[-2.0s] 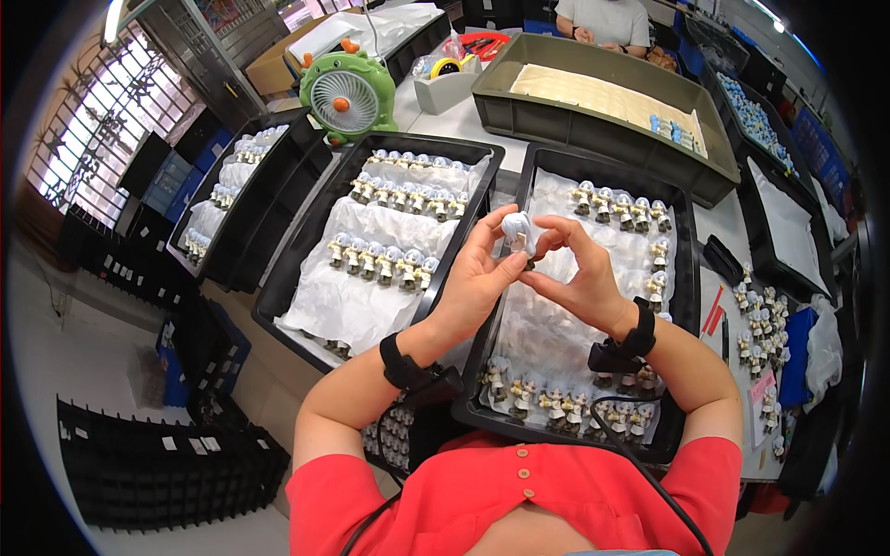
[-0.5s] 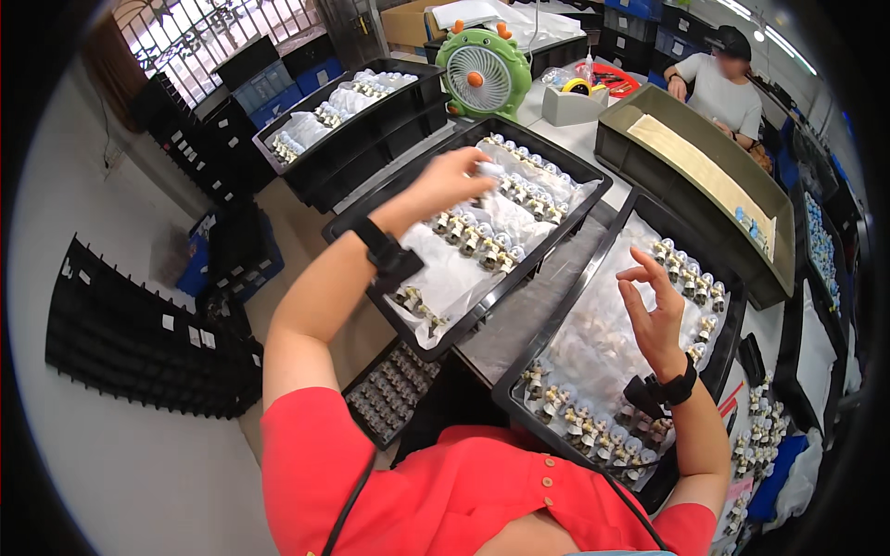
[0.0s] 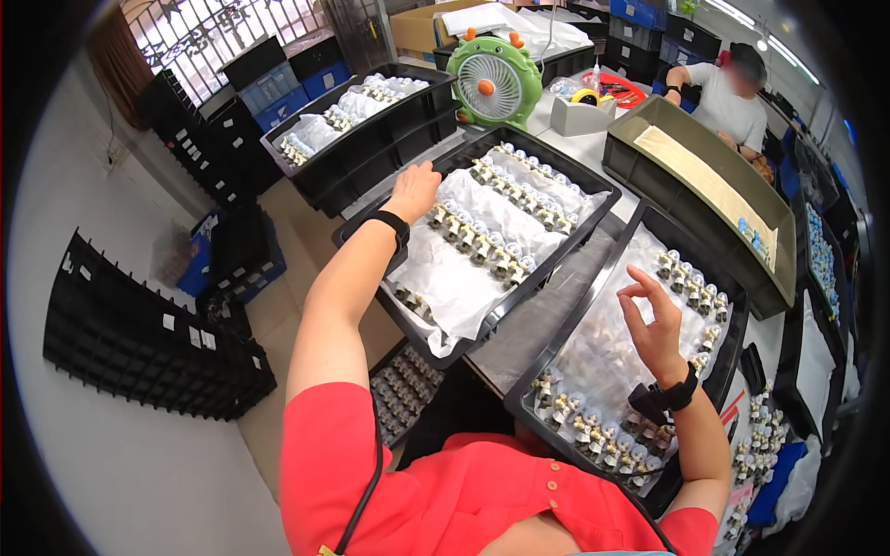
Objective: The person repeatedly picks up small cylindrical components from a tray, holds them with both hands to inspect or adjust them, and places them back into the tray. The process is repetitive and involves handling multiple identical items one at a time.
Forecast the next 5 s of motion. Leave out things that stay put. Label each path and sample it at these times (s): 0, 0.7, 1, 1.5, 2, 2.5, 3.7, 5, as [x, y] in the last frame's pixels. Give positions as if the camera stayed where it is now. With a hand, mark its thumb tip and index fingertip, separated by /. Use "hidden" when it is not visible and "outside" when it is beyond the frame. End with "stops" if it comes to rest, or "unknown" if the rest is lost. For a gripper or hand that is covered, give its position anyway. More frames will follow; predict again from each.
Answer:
small blue-haired figurine: [465, 195] [431, 205] stops
white tissue liner sheet: [448, 278] [448, 278] [436, 276] [444, 279] [428, 254] [444, 275] [480, 227] [491, 232]
left hand: [431, 193]/[433, 184] [424, 203]/[426, 191] [400, 292]/[386, 270] [409, 298]/[414, 274] [462, 312]/[481, 285] [392, 259]/[386, 226] [425, 185]/[427, 180] [501, 257]/[500, 204]
right hand: [625, 299]/[631, 268] [647, 280]/[646, 268] [639, 285]/[636, 273] [658, 263]/[658, 254] [663, 276]/[665, 252] [614, 266]/[612, 239] [559, 239]/[566, 241] [583, 248]/[585, 244]

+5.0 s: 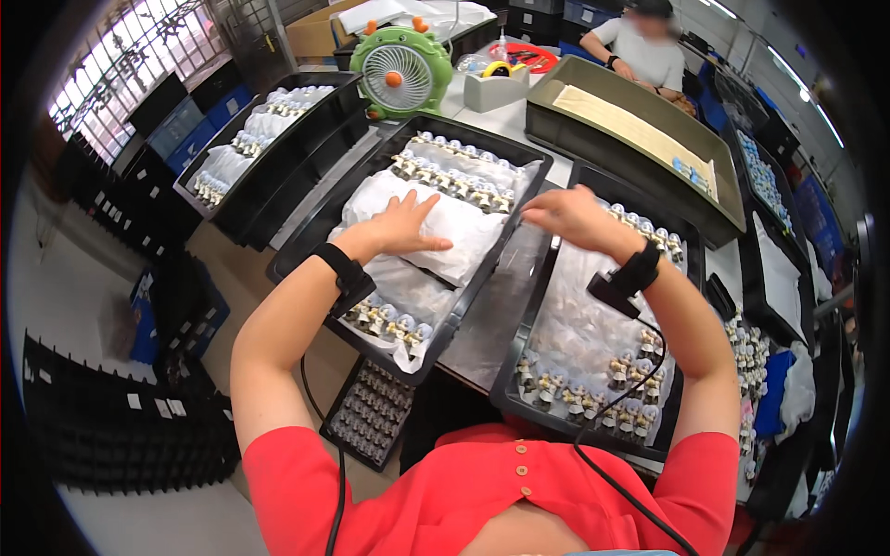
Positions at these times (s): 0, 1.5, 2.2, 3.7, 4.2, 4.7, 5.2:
white tissue liner sheet: [431, 227] [370, 263] [370, 263] [370, 263] [386, 258] [409, 241] [401, 256]
small blue-haired figurine: [615, 214] [587, 235] [585, 253] [474, 345] [429, 292] [443, 291] [445, 290]
left hand: [446, 249]/[433, 195] [579, 240]/[572, 221] [571, 223]/[598, 233] [477, 357]/[478, 338] [439, 306]/[419, 287] [449, 302]/[433, 282] [448, 296]/[442, 276]
right hand: [530, 223]/[530, 218] [582, 268]/[609, 205] [571, 287]/[609, 210] [563, 308]/[563, 288] [476, 278]/[462, 250] [496, 258]/[487, 227] [525, 254]/[515, 234]

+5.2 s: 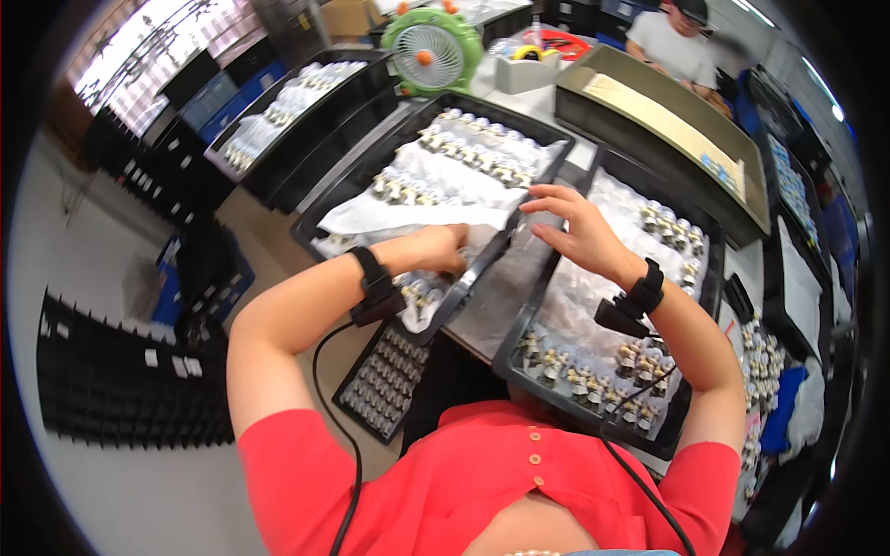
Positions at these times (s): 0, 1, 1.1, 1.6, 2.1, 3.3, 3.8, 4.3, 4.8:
small blue-haired figurine: [651, 215] [608, 200] [604, 207] [593, 224] [597, 225] [591, 227] [595, 222] [573, 238] [437, 247]
left hand: [464, 268]/[460, 248] [612, 232]/[597, 186] [607, 235]/[594, 191] [595, 234]/[590, 208] [594, 222]/[593, 203] [587, 204]/[612, 207] [592, 209]/[607, 194] [572, 259]/[579, 234] [438, 265]/[430, 240]
right hand: [540, 229]/[531, 208] [602, 236]/[639, 159] [597, 241]/[637, 170] [586, 250]/[633, 177] [589, 254]/[632, 181] [579, 267]/[619, 184] [590, 252]/[624, 188] [592, 258]/[610, 208] [597, 244]/[599, 219]

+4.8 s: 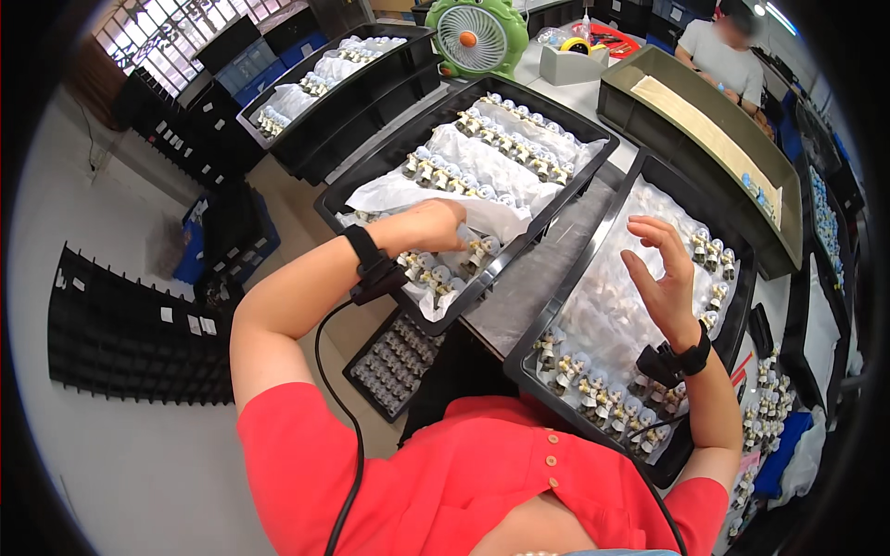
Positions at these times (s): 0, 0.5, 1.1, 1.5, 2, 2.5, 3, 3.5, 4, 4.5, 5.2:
small blue-haired figurine: [699, 243] [699, 243] [699, 243] [699, 243] [699, 243] [699, 243] [695, 234] [645, 230] [631, 228] stops
left hand: [462, 252]/[457, 225] [461, 244]/[455, 224] [471, 244]/[469, 221] [476, 253]/[487, 225] [474, 249]/[478, 228] [465, 243]/[469, 223] [612, 317]/[624, 293] [636, 258]/[636, 208] [626, 246]/[622, 201] [623, 242]/[615, 207] [615, 236]/[612, 201]
right hand: [627, 253]/[632, 227] [633, 245]/[633, 230] [624, 255]/[621, 245] [621, 259]/[617, 250] [622, 259]/[618, 251] [629, 250]/[629, 238] [695, 239]/[696, 220] [631, 249]/[653, 206] [610, 269]/[636, 201] [604, 272]/[628, 205] [601, 268]/[627, 204]

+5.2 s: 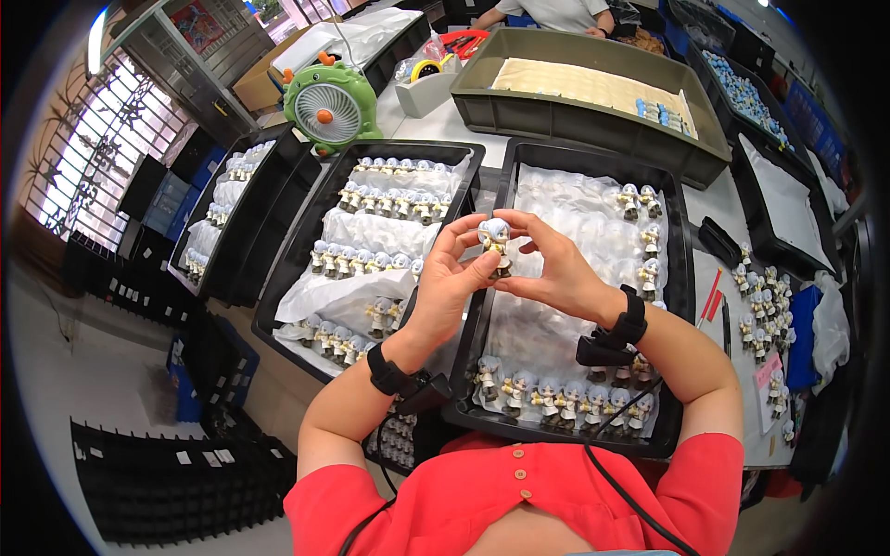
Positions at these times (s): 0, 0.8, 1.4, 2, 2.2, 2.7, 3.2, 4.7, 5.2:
small blue-haired figurine: [495, 246] [498, 246] [495, 247] [495, 248] [496, 248] [494, 247] [369, 343] hidden [357, 311]
small blue-haired figurine: [629, 200] [629, 200] [629, 200] [629, 200] [629, 200] [629, 200] [629, 200] [618, 194] [506, 237]
left hand: [494, 253]/[484, 217] [475, 238]/[491, 222] [476, 232]/[502, 212] [476, 233]/[505, 215] [475, 232]/[506, 215] [474, 231]/[502, 215] [384, 351]/[388, 337] [485, 330]/[502, 294] [523, 256]/[507, 204]
right hand: [500, 286]/[497, 213] [510, 275]/[503, 213] [502, 285]/[517, 190] [501, 289]/[515, 194] [500, 289]/[516, 193] [501, 287]/[519, 191] [511, 270]/[519, 188] [622, 196]/[617, 180] [519, 256]/[509, 195]

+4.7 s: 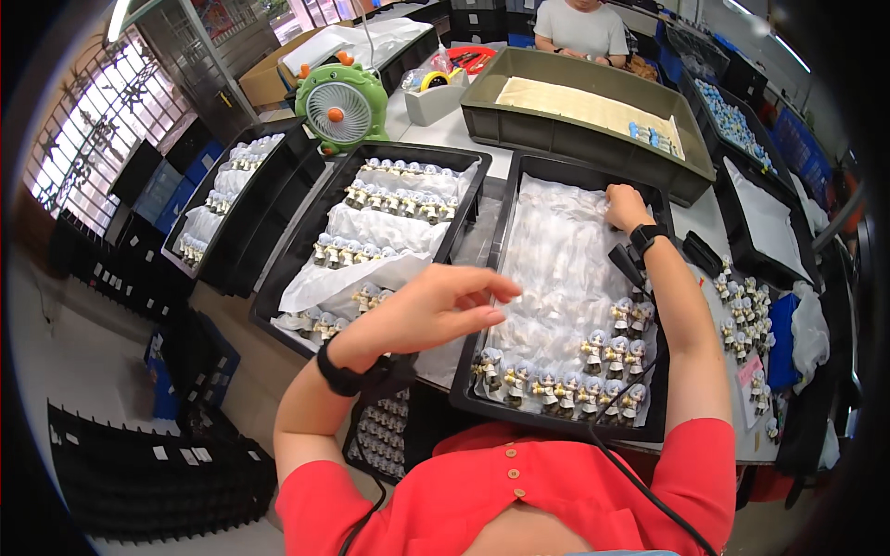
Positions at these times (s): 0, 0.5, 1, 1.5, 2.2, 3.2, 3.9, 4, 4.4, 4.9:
small blue-haired figurine: [609, 207] [526, 229] [518, 232] [516, 232] [516, 232] [513, 231] [511, 227] [511, 227] [507, 230] [491, 256]
left hand: [497, 315]/[512, 284] [529, 252]/[515, 206] [511, 238]/[506, 210] [496, 226]/[506, 213] [497, 222]/[516, 210] [492, 222]/[515, 208] [485, 216]/[503, 200] [484, 215]/[503, 200] [478, 215]/[500, 210] [493, 272]/[503, 241]
right hand: [612, 210]/[608, 196] [524, 254]/[521, 196] [514, 272]/[521, 198] [517, 269]/[527, 200] [508, 278]/[535, 189] [511, 273]/[523, 207] [518, 263]/[527, 215] [518, 262]/[527, 216] [518, 260]/[523, 227] [521, 264]/[520, 250]

